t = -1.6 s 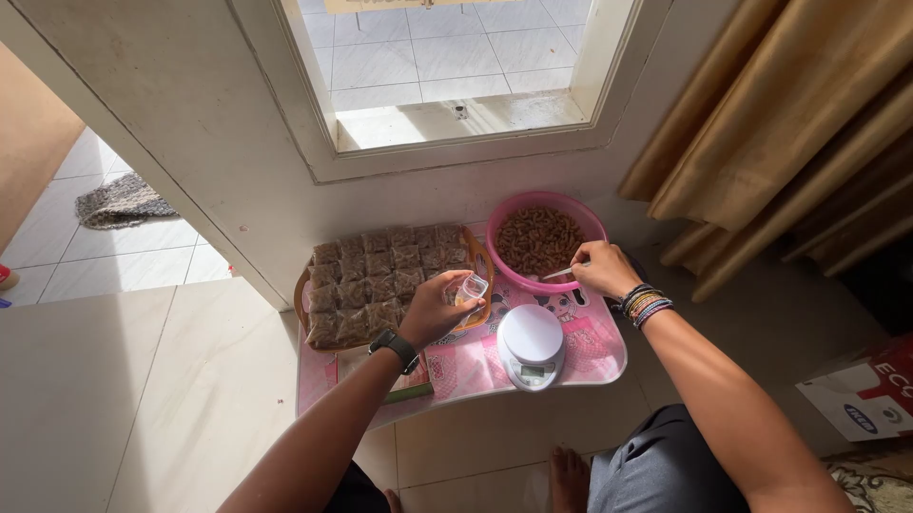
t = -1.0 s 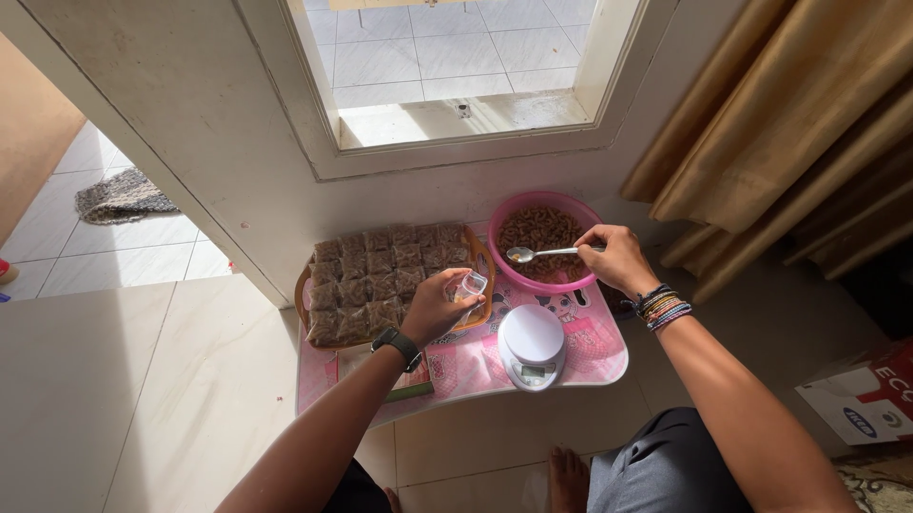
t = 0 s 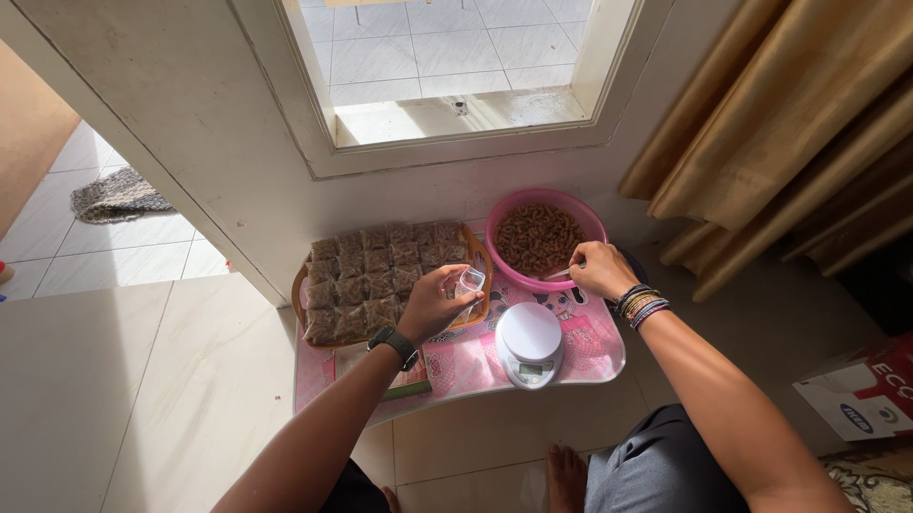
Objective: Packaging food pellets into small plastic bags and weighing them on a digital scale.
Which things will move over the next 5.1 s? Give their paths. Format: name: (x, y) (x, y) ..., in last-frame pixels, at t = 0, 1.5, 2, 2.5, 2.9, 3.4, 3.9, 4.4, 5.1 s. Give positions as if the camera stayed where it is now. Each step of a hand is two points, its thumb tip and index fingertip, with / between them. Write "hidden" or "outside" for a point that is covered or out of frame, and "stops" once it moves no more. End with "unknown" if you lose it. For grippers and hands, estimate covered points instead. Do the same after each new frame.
metal spoon: (562, 272) (580, 255) (555, 269) (547, 251) (516, 260) (589, 265) (557, 270) (548, 255) (560, 245)
right hand: (576, 271)/(574, 272) (604, 246)/(603, 246) (576, 267)/(571, 267) (579, 253)/(572, 250) (542, 260)/(536, 256) (608, 254)/(612, 252) (570, 270)/(565, 270) (578, 257)/(572, 253) (586, 243)/(582, 245)

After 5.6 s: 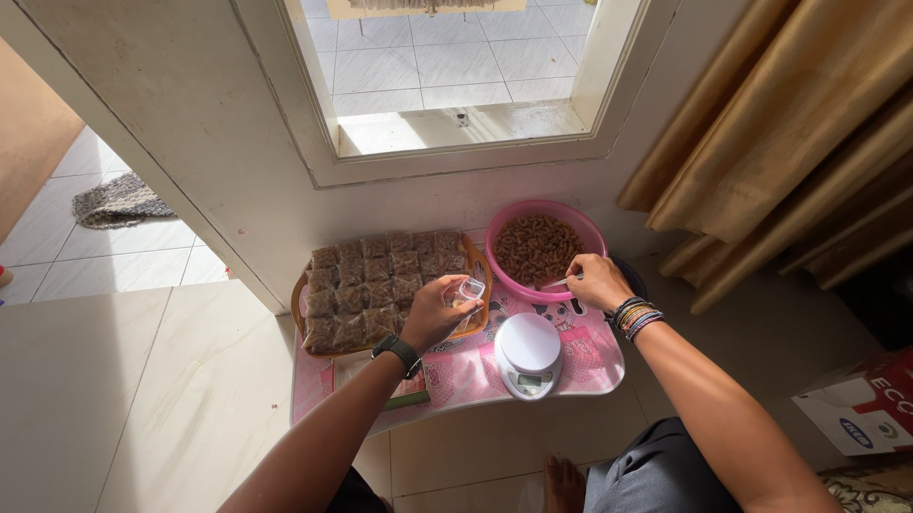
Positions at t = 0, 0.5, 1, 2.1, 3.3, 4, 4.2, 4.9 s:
metal spoon: (559, 282) (553, 265) (515, 266) (553, 271) (582, 275) (551, 272) (548, 266) (559, 256)
right hand: (573, 280)/(570, 283) (581, 265)/(577, 264) (543, 266)/(537, 262) (581, 270)/(577, 270) (609, 266)/(611, 265) (571, 274)/(568, 271) (576, 268)/(571, 265) (584, 255)/(582, 255)

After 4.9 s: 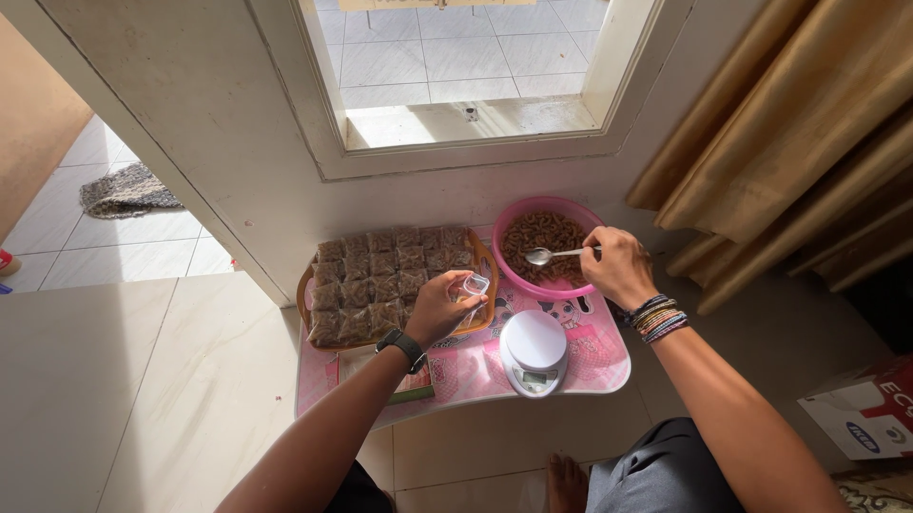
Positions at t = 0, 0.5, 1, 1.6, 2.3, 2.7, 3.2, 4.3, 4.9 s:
metal spoon: (565, 252) (565, 280) (556, 261) (521, 262) (567, 279) (558, 268) (542, 255) (557, 277) (556, 257)
left hand: (484, 302)/(473, 275) (485, 303)/(473, 275) (484, 303)/(474, 276) (486, 303)/(474, 276) (487, 280)/(470, 259) (490, 284)/(474, 264) (492, 291)/(475, 267) stops
right hand: (590, 252)/(588, 252) (577, 278)/(573, 279) (585, 263)/(580, 261) (549, 262)/(544, 260) (583, 277)/(580, 279) (584, 268)/(581, 266) (571, 259)/(564, 253) (573, 275)/(569, 276) (587, 259)/(581, 256)

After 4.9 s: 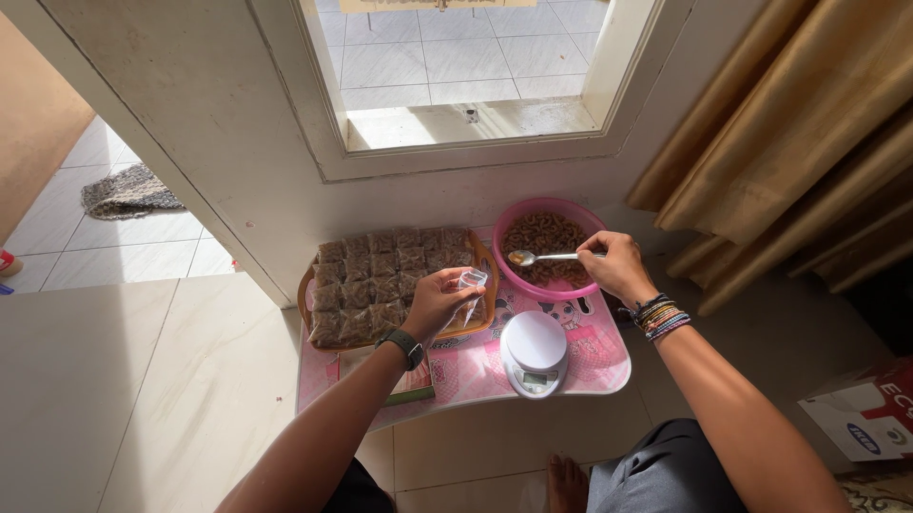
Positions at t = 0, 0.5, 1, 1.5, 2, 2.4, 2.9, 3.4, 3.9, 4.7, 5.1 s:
metal spoon: (555, 256) (529, 252) (573, 275) (554, 270) (545, 254) (522, 253) (579, 273) (555, 273) (552, 255) (561, 248) (576, 261)
right hand: (586, 258)/(580, 256) (556, 251)/(552, 248) (598, 270)/(599, 272) (577, 270)/(573, 269) (572, 256)/(567, 252) (550, 252)/(545, 249) (603, 265)/(604, 268) (580, 270)/(576, 271) (583, 258)/(577, 255) (585, 249)/(581, 247) (599, 260)/(597, 259)

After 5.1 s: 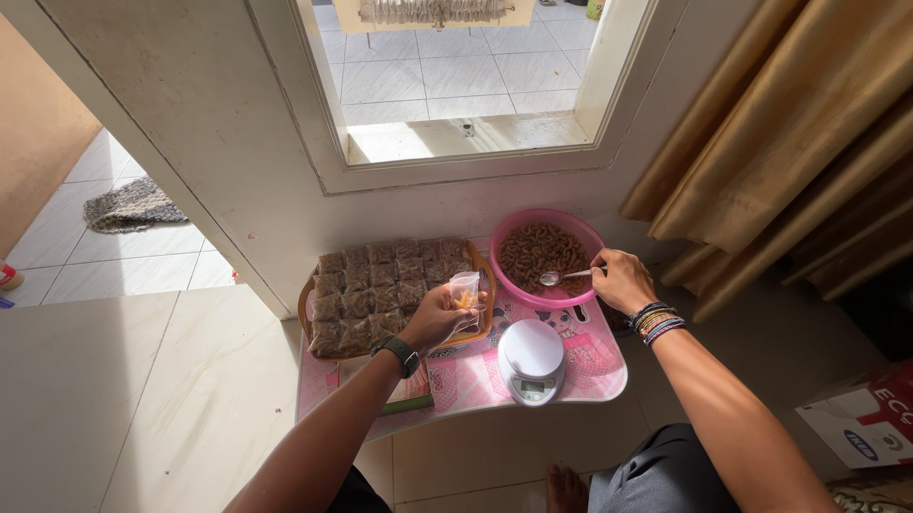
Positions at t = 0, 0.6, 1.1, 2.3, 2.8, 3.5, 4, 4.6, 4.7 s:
small clear zip bag: (464, 294) (463, 292) (489, 302) (542, 309) (548, 332) (536, 344) stops
left hand: (476, 313)/(478, 292) (481, 319)/(480, 286) (502, 327)/(506, 304) (499, 338)/(510, 317) (473, 344)/(479, 327) (451, 366)/(454, 333) (449, 366)/(449, 335) (449, 366)/(442, 339) (449, 366)/(443, 339)
right hand: (596, 272)/(594, 271) (595, 282)/(595, 284) (537, 289)/(539, 273) (557, 301)/(552, 296) (553, 320)/(547, 319) (537, 335)/(527, 329) (543, 325)/(530, 314) (590, 339)/(584, 333) (596, 342)/(590, 335)

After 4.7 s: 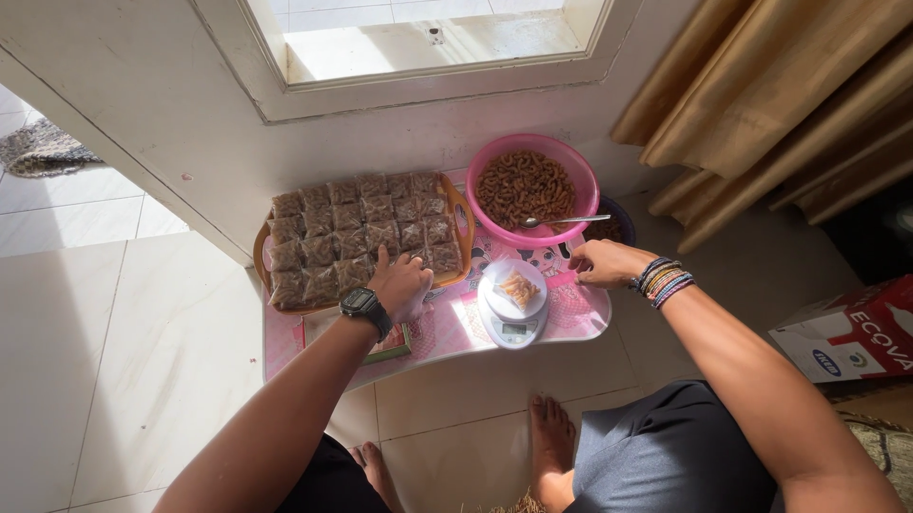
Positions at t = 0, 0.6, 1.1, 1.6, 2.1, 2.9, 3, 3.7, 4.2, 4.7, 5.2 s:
small clear zip bag: (516, 288) (516, 288) (516, 288) (516, 288) (517, 288) (500, 283) (487, 272) (474, 258) stops
left hand: (426, 310)/(418, 283) (426, 314)/(419, 289) (426, 314)/(419, 290) (426, 315)/(420, 290) (429, 304)/(426, 282) (474, 295)/(468, 249) (478, 293)/(473, 247) (490, 265)/(490, 264) (488, 262)/(486, 264) (486, 264)/(482, 272) (492, 264)/(486, 276)
right hand: (580, 279)/(574, 271) (581, 278)/(576, 269) (580, 279)/(577, 269) (543, 270)/(547, 271) (509, 267)/(491, 257) (511, 266)/(505, 259) (506, 266)/(502, 260) (497, 250)/(492, 236) (494, 251)/(494, 247) (489, 255)/(488, 246) (482, 257)/(483, 254)

